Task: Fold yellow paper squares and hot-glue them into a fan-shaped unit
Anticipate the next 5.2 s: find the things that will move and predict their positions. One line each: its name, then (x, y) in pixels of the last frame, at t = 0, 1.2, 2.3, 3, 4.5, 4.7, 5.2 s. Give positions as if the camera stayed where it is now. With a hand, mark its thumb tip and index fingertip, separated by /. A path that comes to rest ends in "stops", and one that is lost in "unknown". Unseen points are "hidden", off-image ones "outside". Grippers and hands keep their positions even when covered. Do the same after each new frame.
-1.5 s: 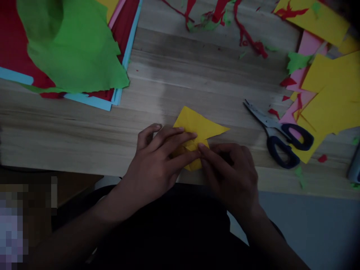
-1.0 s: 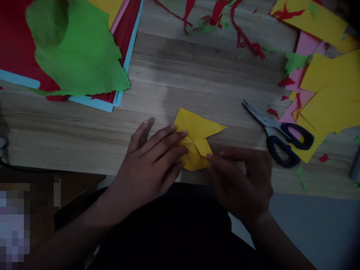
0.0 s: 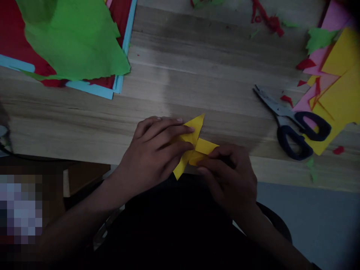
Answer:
folded yellow paper piece: (192, 146) (195, 142) (193, 140) (192, 142) (196, 140) stops
left hand: (180, 151)/(192, 148) (178, 159)/(188, 162) (182, 158)/(191, 155) (184, 153)/(185, 151) (192, 160)/(188, 162) (191, 161)/(190, 160) (191, 160)/(196, 153)
right hand: (201, 166)/(200, 165) (212, 152)/(213, 140) (202, 157)/(196, 148) (203, 155)/(204, 144) (205, 155)/(207, 150) (205, 153)/(206, 154) (211, 160)/(199, 153)

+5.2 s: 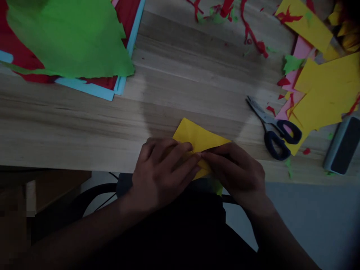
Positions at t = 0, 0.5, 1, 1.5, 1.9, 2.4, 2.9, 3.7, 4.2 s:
folded yellow paper piece: (198, 143) (195, 144) (193, 144) (194, 144) (190, 152) (197, 162) stops
left hand: (193, 163)/(198, 157) (189, 165)/(198, 163) (192, 167)/(191, 165) (191, 166)/(189, 165) (182, 164)/(200, 162) (188, 172)/(203, 165) (186, 172)/(202, 171) (187, 175)/(198, 175) (190, 164)/(192, 167)
right hand: (211, 163)/(200, 157) (208, 163)/(202, 156) (206, 164)/(200, 155) (209, 161)/(208, 162) (205, 182)/(194, 175) (204, 177)/(204, 172) (211, 176)/(211, 176) (212, 170)/(213, 173) (231, 164)/(230, 153)

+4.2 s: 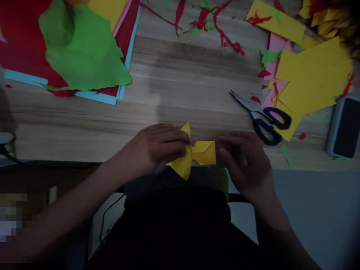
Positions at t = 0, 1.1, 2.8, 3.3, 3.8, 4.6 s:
folded yellow paper piece: (190, 151) (189, 131) (189, 142) (189, 142) (197, 131) (198, 128)
white hot glue gun: (6, 138) (6, 138) outside (130, 117) (254, 171) (242, 164)
left hand: (182, 153)/(184, 155) (184, 144)/(180, 139) unknown
right hand: (220, 151)/(218, 140) (197, 158)/(190, 153) outside (119, 154)/(112, 143) (239, 180)/(236, 186) (230, 170)/(233, 178)

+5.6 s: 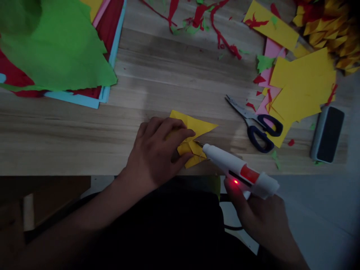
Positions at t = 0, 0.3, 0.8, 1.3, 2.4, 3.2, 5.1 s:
folded yellow paper piece: (193, 138) (192, 138) (193, 138) (192, 136) (196, 137) (180, 148) (136, 158)
white hot glue gun: (238, 170) (237, 171) (242, 173) (275, 173) (271, 169) (263, 166) outside
left hand: (190, 152)/(191, 135) (191, 153)/(190, 134) (191, 152)/(191, 135) (190, 149)/(195, 145) (193, 148)/(193, 147) (171, 152)/(169, 154) outside
right hand: (228, 181)/(221, 174) (227, 179)/(219, 172) (230, 179)/(226, 177) (244, 183)/(239, 180) (236, 173)/(231, 167) (229, 172)/(225, 165) outside

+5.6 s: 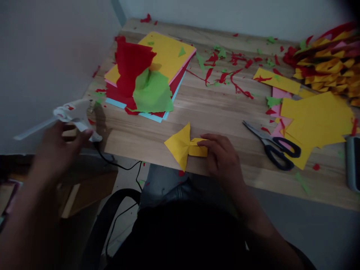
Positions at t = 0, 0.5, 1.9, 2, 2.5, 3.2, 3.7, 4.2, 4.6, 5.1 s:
folded yellow paper piece: (187, 146) (205, 138) (209, 137) (209, 138) (208, 137) (209, 141) stops
white hot glue gun: (82, 121) (100, 128) stops
right hand: (211, 151)/(195, 146) (206, 159)/(204, 150) (206, 159)/(199, 145) (206, 160)/(201, 147) (206, 158)/(204, 145) (214, 148)/(208, 143) (206, 144)/(206, 147) (205, 144)/(205, 147) (209, 148)/(204, 148) (219, 142)/(209, 145)

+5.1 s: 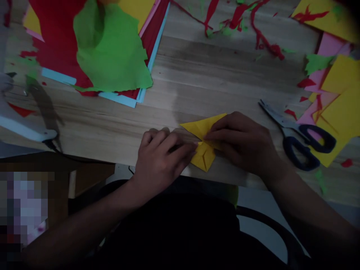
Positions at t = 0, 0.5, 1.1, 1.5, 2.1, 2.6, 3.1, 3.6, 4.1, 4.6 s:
folded yellow paper piece: (203, 137) (205, 138) (213, 146) (213, 146) (213, 141) (213, 134) stops
white hot glue gun: (15, 122) (15, 122) (15, 122) outside (274, 184) (247, 176) (249, 173) (250, 173) (251, 172) (258, 172)
left hand: (190, 153)/(195, 145) (190, 151)/(187, 151) (86, 220)/(91, 217) outside (198, 145)/(196, 142) (194, 147)/(195, 138) (193, 147)/(195, 139) (194, 148)/(195, 139) (193, 147)/(198, 137) (193, 147)/(197, 136)
right hand: (220, 138)/(206, 143) (222, 138)/(208, 139) (111, 167)/(118, 167) outside (249, 195)/(243, 189) (229, 183)/(230, 187) (230, 184)/(225, 180) (233, 183)/(231, 186) (233, 182)/(230, 186) (239, 185)/(240, 186)

